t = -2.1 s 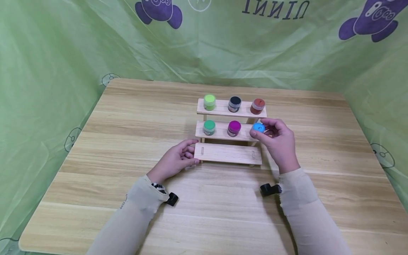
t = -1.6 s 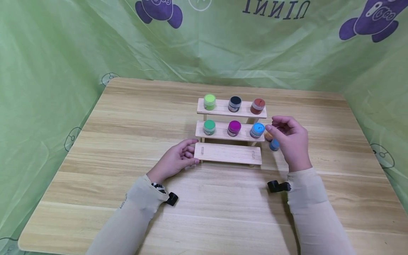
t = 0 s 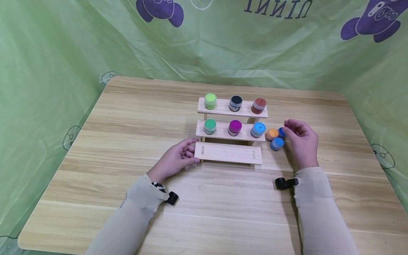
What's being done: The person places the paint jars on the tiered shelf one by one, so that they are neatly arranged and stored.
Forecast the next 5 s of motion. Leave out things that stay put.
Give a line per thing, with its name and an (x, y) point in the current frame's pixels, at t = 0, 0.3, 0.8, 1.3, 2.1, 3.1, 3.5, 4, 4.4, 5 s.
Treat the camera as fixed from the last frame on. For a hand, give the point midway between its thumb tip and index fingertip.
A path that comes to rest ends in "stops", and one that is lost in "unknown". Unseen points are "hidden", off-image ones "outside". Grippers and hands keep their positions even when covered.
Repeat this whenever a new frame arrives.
dark blue paint jar: (282, 132) (282, 132) (283, 133) (283, 133) (284, 133) (287, 131) (286, 132) (280, 135) (275, 139) (257, 144)
right hand: (287, 123) (286, 125) (285, 127) (286, 128) (287, 129) (291, 127) (289, 128) (284, 132) (277, 137) (260, 143)

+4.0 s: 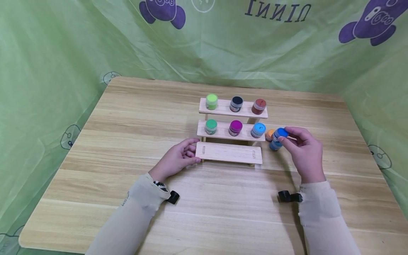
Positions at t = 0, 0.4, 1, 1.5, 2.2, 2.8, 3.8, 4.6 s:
dark blue paint jar: (280, 135) (275, 139) (257, 144) (238, 149) (223, 150) (213, 151) (209, 149) (209, 149)
right hand: (283, 132) (277, 137) (260, 143) (239, 148) (224, 149) (213, 151) (210, 149) (210, 150)

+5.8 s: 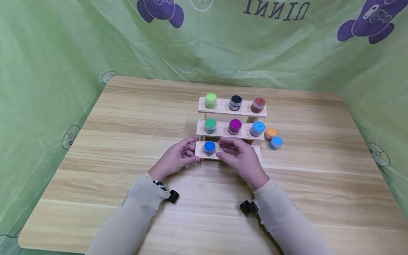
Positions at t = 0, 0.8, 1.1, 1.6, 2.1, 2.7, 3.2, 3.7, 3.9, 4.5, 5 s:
right hand: (218, 148) (239, 151) (247, 150) (260, 145) (270, 140) (278, 135) (280, 134) (280, 138) (280, 138) (278, 139) (277, 140)

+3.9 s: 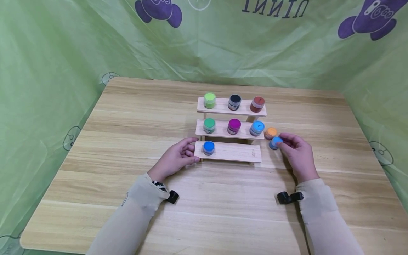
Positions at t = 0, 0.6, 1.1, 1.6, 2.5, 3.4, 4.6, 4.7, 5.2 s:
light blue paint jar: (275, 143) (275, 144) (275, 144) (275, 144) (272, 147) (259, 149) (235, 151) stops
right hand: (280, 138) (278, 138) (277, 140) (277, 140) (274, 142) (261, 145) (236, 150) stops

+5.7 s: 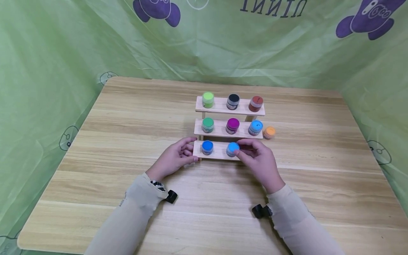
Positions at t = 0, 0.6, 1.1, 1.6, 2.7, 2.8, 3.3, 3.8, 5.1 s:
right hand: (237, 148) (248, 143) (256, 142) (267, 139) (271, 126) (271, 126) (270, 129) (271, 128) (271, 138)

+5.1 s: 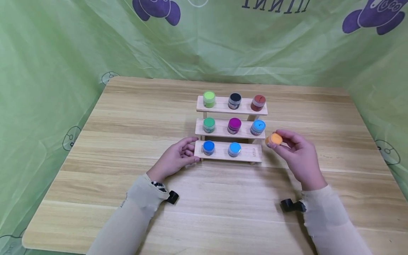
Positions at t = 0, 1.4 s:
orange paint jar: (274, 140) (256, 150)
right hand: (274, 138) (256, 149)

